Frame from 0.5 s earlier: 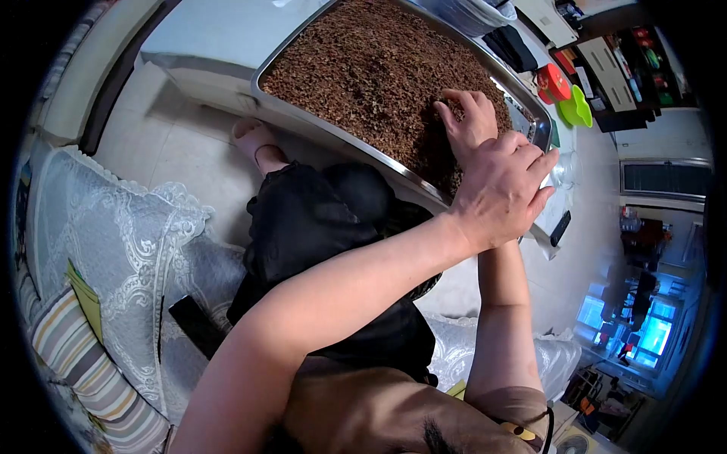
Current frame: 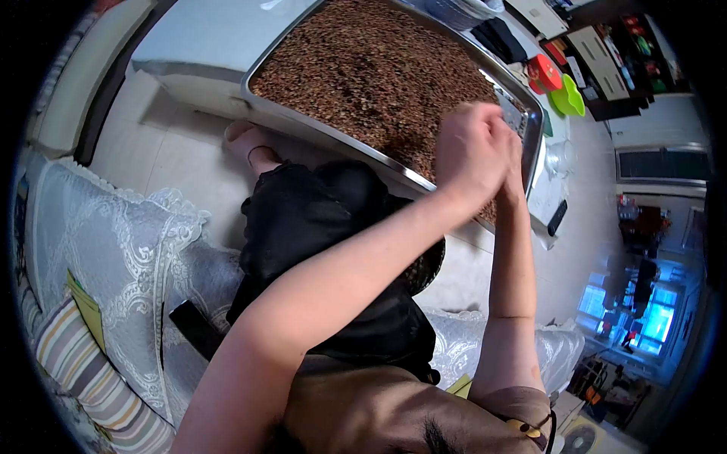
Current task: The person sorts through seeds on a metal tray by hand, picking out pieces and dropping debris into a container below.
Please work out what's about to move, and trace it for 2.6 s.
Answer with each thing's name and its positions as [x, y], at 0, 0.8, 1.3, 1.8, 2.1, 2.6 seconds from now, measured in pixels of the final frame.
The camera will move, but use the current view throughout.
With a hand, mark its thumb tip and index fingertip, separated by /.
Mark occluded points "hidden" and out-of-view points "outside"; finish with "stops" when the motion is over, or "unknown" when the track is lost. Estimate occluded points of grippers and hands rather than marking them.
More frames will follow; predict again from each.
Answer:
small brown seed piece: hidden [485, 141] [497, 149] [496, 149] [507, 153] [498, 142]
left hand: [499, 122]/[494, 111] [492, 132]/[485, 132] [501, 140]/[497, 144] [489, 135]/[491, 139] [489, 130]/[485, 124] [499, 145]/[491, 148]
right hand: [472, 127]/[474, 126] [488, 143]/[484, 145] [500, 152]/[496, 150] [507, 154]/[501, 150] [514, 157]/[510, 154] [500, 151]/[497, 142]

